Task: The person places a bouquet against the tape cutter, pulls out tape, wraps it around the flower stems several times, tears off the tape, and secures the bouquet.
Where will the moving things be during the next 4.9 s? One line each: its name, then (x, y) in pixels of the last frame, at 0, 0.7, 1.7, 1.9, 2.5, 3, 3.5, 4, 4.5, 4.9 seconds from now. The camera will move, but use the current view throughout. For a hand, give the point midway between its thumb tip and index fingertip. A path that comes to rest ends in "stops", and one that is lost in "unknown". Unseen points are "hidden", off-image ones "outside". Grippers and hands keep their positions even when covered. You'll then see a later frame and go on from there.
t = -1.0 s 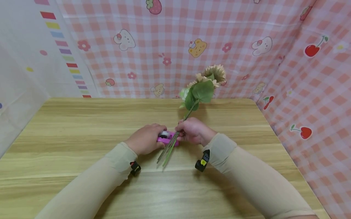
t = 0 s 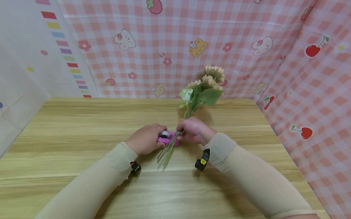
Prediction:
bouquet of peach and white flowers: (194, 104) (195, 105) (198, 106) (199, 106) (199, 106) (199, 106) (201, 105) (203, 105) stops

